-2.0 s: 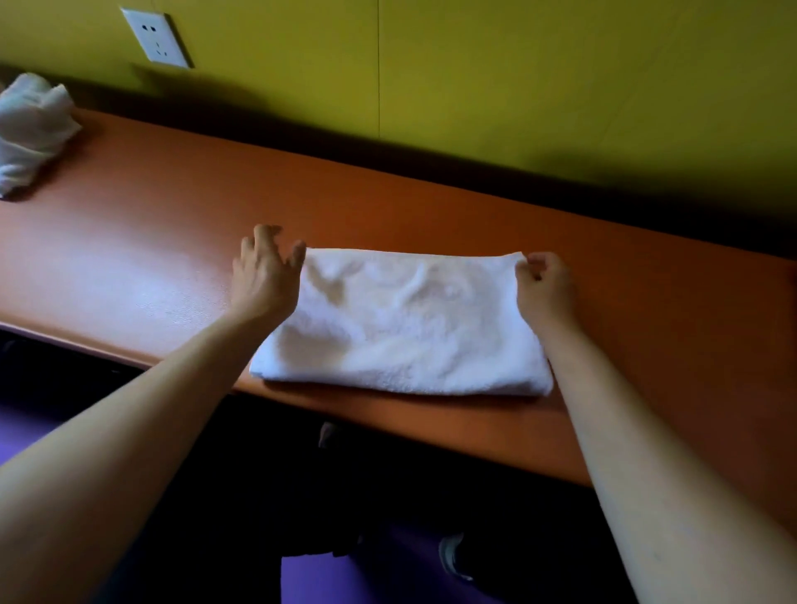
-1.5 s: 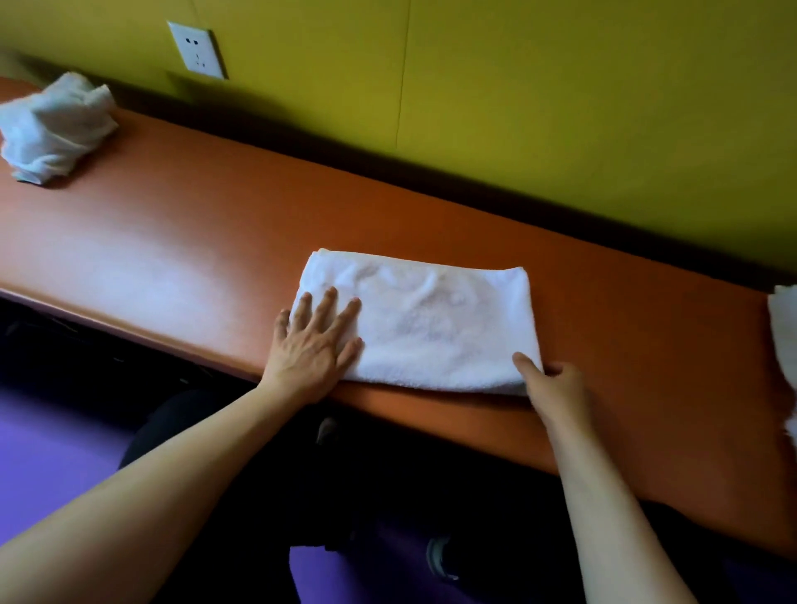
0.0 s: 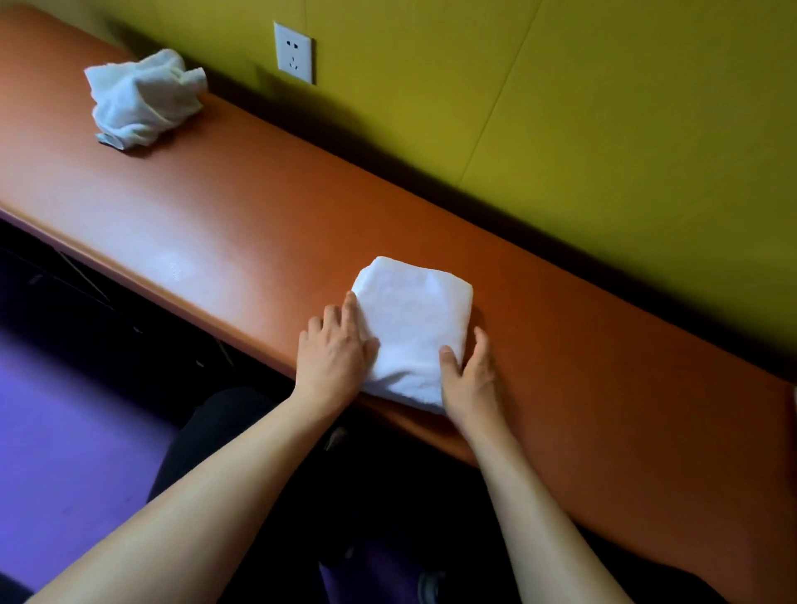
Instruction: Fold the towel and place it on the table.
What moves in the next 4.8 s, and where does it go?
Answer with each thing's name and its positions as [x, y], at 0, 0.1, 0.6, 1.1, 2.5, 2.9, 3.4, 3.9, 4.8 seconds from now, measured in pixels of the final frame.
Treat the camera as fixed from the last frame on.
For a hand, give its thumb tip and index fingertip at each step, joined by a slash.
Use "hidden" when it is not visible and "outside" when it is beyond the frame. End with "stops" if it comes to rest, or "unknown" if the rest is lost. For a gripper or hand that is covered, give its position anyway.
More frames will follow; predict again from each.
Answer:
white towel: [411, 330] [409, 329] [466, 398] [660, 456] outside outside stops
left hand: [371, 350]/[348, 308] [368, 346]/[339, 332] [428, 413]/[398, 391] [630, 448]/[607, 396] outside outside [647, 461]/[641, 432] [371, 332]/[368, 311] [170, 171]/[167, 139]
right hand: [445, 347]/[473, 331] [440, 346]/[464, 335] [507, 413]/[507, 406] [687, 463]/[685, 454] outside outside [700, 493]/[701, 453] [429, 335]/[430, 303] [265, 225]/[273, 203]

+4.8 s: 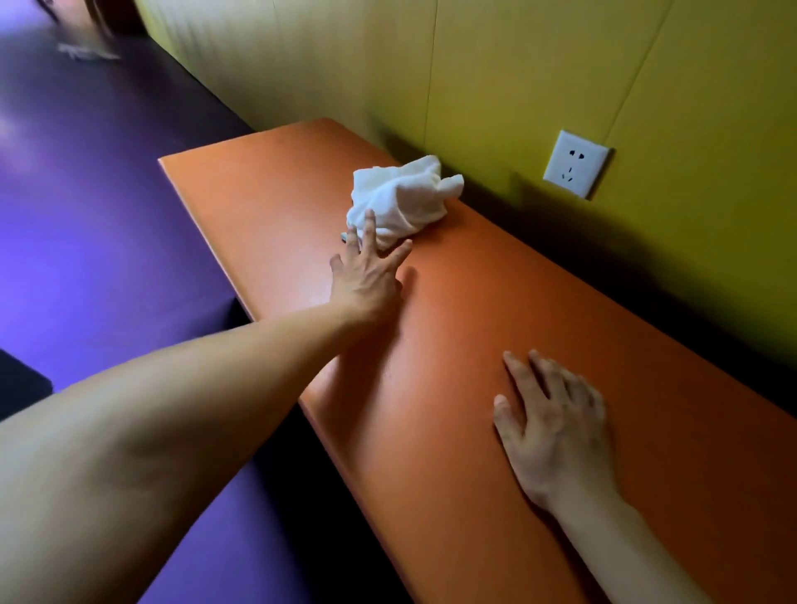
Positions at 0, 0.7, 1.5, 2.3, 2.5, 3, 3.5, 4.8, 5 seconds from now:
white towel with green lettering: [401, 199] [448, 295] outside outside outside hidden hidden hidden hidden
left hand: [397, 281]/[405, 246] [487, 430]/[482, 395] outside outside unknown
right hand: [503, 394]/[515, 355] [526, 432]/[530, 390] outside outside unknown

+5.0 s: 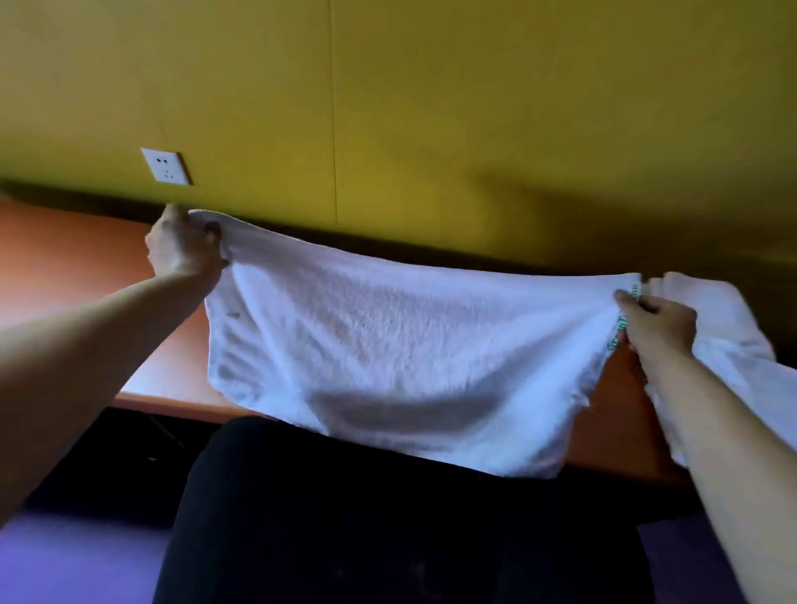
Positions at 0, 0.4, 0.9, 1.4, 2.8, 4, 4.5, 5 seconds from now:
white towel with green lettering: [405, 355] [404, 346] [399, 366] [394, 349] [363, 331] [338, 340] [364, 366] [383, 395]
left hand: [205, 226]/[196, 221] [275, 240]/[268, 250] [315, 283]/[308, 269] [521, 418]/[516, 402] [357, 349]/[364, 358] [255, 372]/[245, 373] [286, 420]/[279, 390] [288, 469]/[297, 436]
right hand: [617, 287]/[622, 319] [568, 288]/[573, 309] [545, 305]/[548, 312] [545, 328]/[553, 322] [414, 238]/[411, 235] [389, 387]/[408, 395] [454, 398]/[461, 390] [502, 450]/[496, 430]

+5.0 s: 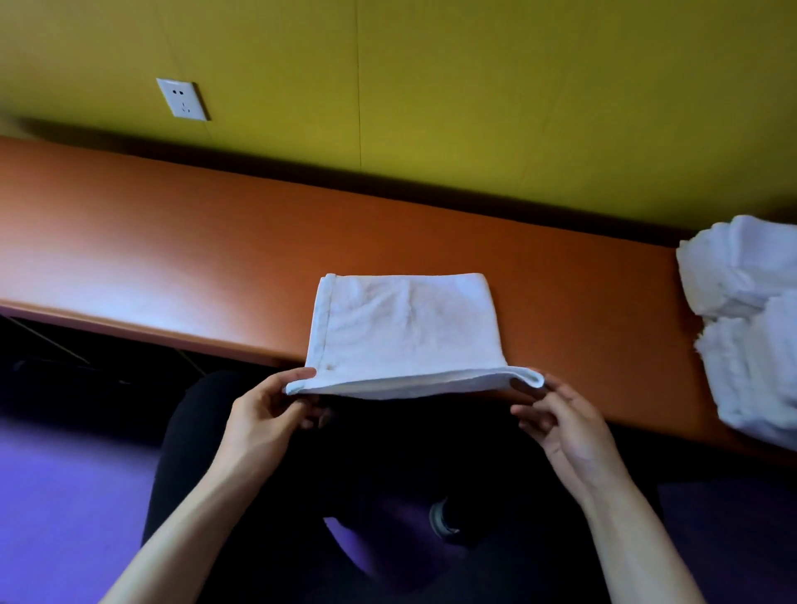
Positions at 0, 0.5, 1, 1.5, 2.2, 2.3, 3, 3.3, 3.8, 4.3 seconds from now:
white towel with green lettering: [407, 336] [412, 318] [407, 318] [409, 315] [349, 287] [349, 302] [371, 338] [418, 354] [590, 370] [772, 340]
left hand: [309, 405]/[318, 374] [321, 289]/[315, 298] [329, 273]/[314, 270] [361, 338]/[356, 322] [301, 312]/[303, 312] [293, 305]/[304, 313] [347, 352]/[335, 336] [407, 383]/[391, 368] [551, 398]/[546, 385] [720, 337]/[691, 299]
right hand: [533, 398]/[527, 378] [507, 288]/[509, 299] [483, 273]/[488, 280] [480, 321]/[487, 340] [329, 300]/[338, 299] [310, 333]/[318, 324] [393, 332]/[403, 340] [442, 352]/[441, 351] [646, 367]/[630, 356] outside

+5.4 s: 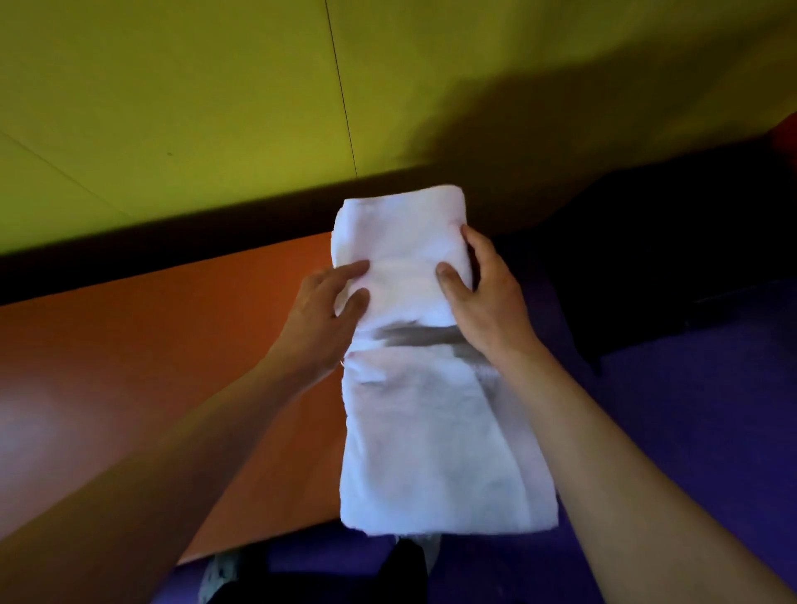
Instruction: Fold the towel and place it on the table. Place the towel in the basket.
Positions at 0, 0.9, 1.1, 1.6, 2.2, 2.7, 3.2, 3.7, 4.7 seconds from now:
white towel with green lettering: [401, 259] [403, 267] [405, 266] [405, 256] [519, 199] outside outside [737, 221] [698, 232]
stack of folded white towels: [401, 305] [405, 292] [407, 291] [404, 280] [528, 226] outside outside [747, 236] [709, 242]
left hand: [360, 289]/[365, 262] [387, 281]/[385, 261] [386, 286]/[387, 261] [377, 273]/[383, 250] [504, 227]/[500, 193] outside outside [726, 237]/[727, 222] [786, 220]/[770, 201]
right hand: [442, 263]/[463, 225] [414, 279]/[425, 246] [416, 278]/[429, 244] [421, 264]/[430, 243] [544, 240]/[553, 190] outside outside [757, 232]/[757, 211] outside/[792, 183]

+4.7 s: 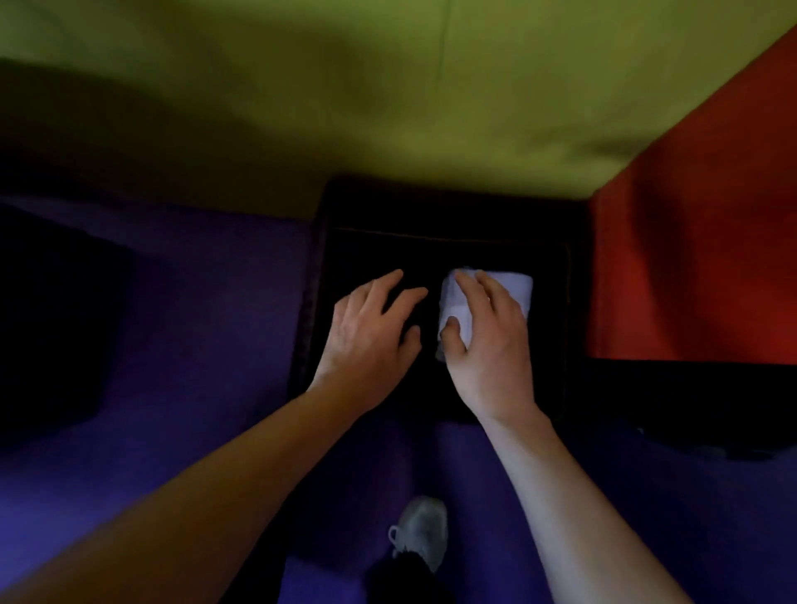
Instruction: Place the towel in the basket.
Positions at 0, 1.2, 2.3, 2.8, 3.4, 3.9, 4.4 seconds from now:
white towel: outside outside outside outside outside outside [406, 320]
stack of folded white towels: outside outside outside outside outside outside [407, 354]
left hand: [414, 328]/[418, 287] outside outside outside outside outside [373, 360]/[366, 303]
right hand: [452, 321]/[463, 273] outside outside outside outside outside [426, 356]/[450, 300]

